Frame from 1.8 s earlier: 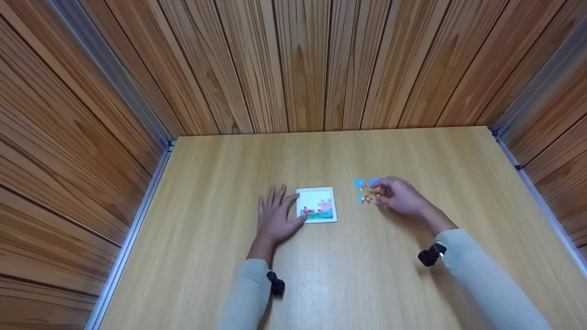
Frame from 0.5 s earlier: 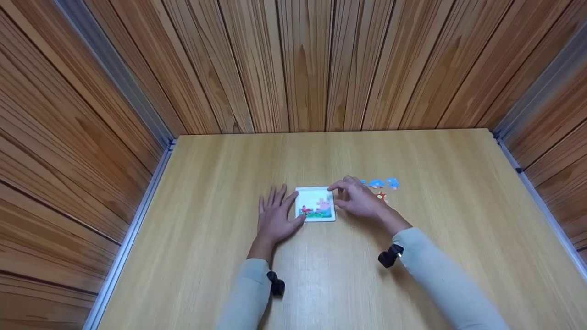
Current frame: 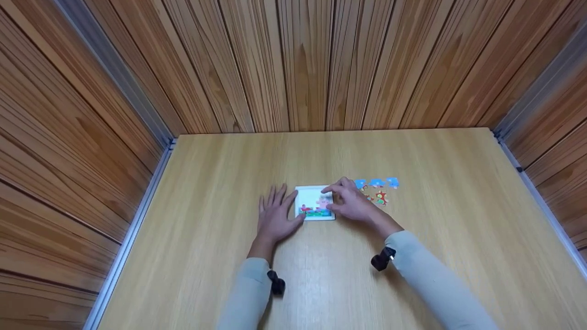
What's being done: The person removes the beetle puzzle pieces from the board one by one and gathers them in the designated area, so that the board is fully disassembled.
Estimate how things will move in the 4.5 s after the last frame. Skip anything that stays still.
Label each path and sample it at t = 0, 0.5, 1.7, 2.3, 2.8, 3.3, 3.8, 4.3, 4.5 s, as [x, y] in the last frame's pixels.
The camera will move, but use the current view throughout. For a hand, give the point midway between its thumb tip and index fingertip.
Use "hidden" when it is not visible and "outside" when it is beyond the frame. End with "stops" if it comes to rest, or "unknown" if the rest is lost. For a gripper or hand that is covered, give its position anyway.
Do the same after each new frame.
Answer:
pink puzzle piece: [324, 203] [324, 203] [324, 203] [323, 202] [324, 202] [325, 202] [327, 200] [334, 199] [338, 198]
right hand: [328, 201] [326, 204] [326, 205] [328, 204] [327, 202] [329, 203] [331, 202] [339, 201] [343, 200]

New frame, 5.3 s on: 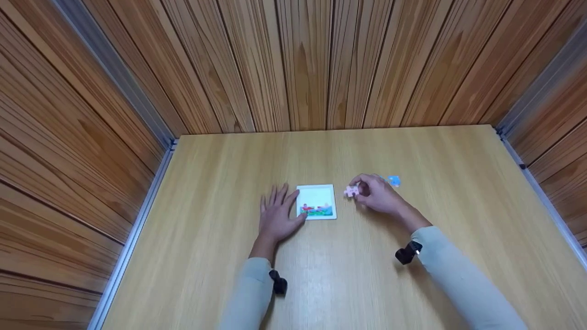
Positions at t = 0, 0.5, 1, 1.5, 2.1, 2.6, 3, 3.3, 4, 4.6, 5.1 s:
pink puzzle piece: [351, 191] [365, 184] [380, 183] [393, 186] [400, 193] stops
right hand: [358, 192] [371, 186] [385, 185] [399, 187] [406, 196] [404, 198] [404, 199] [405, 200] [400, 197] [378, 201] [356, 201]

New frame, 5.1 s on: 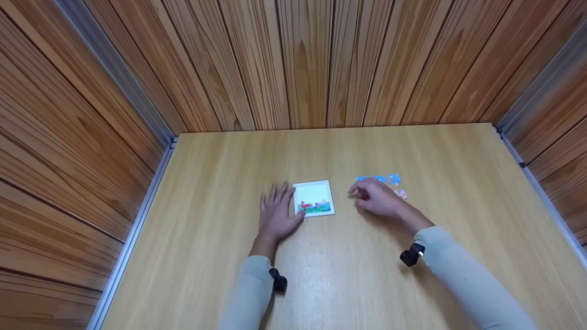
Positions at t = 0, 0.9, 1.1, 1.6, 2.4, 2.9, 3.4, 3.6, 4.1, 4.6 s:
right hand: [356, 199] [332, 199] [329, 200] [329, 204] stops

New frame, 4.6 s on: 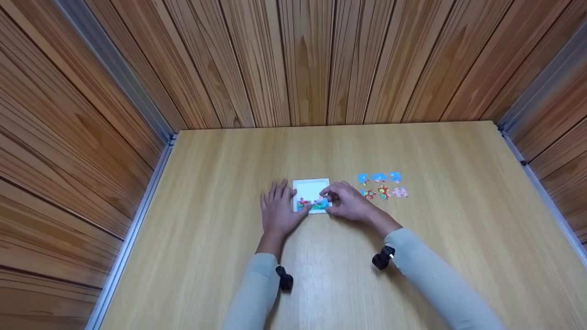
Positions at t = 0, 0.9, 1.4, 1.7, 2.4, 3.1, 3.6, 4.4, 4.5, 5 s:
blue and green corner puzzle piece: [322, 204] [323, 202] [329, 201] [334, 201] [349, 198] [368, 197] [388, 197] [407, 200] [408, 202] [408, 208]
right hand: [328, 204] [327, 203] [334, 202] [338, 203] [354, 199] [373, 199] [393, 199] [412, 203] [412, 204] [411, 208]

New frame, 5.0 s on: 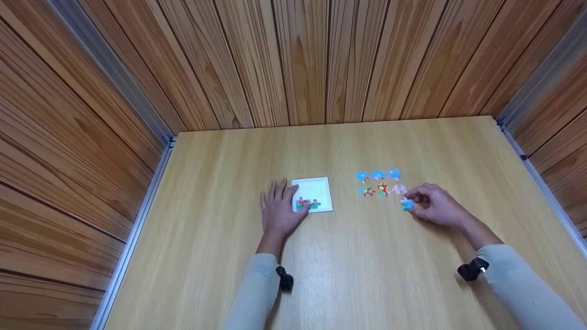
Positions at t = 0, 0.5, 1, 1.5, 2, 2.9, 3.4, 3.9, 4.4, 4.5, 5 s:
right hand: [411, 205] [411, 205] [411, 206] [413, 207] [404, 201] [356, 200] [337, 199] [326, 201] [322, 205] stops

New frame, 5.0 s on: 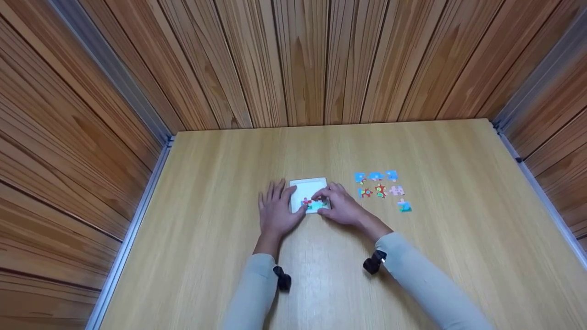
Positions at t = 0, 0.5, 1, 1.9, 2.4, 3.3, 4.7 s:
green and lilac puzzle piece: [316, 204] [317, 204] [317, 204] [328, 203] [340, 201] [366, 195] [386, 207]
right hand: [319, 206] [320, 206] [321, 206] [332, 206] [345, 203] [371, 198] [391, 210]

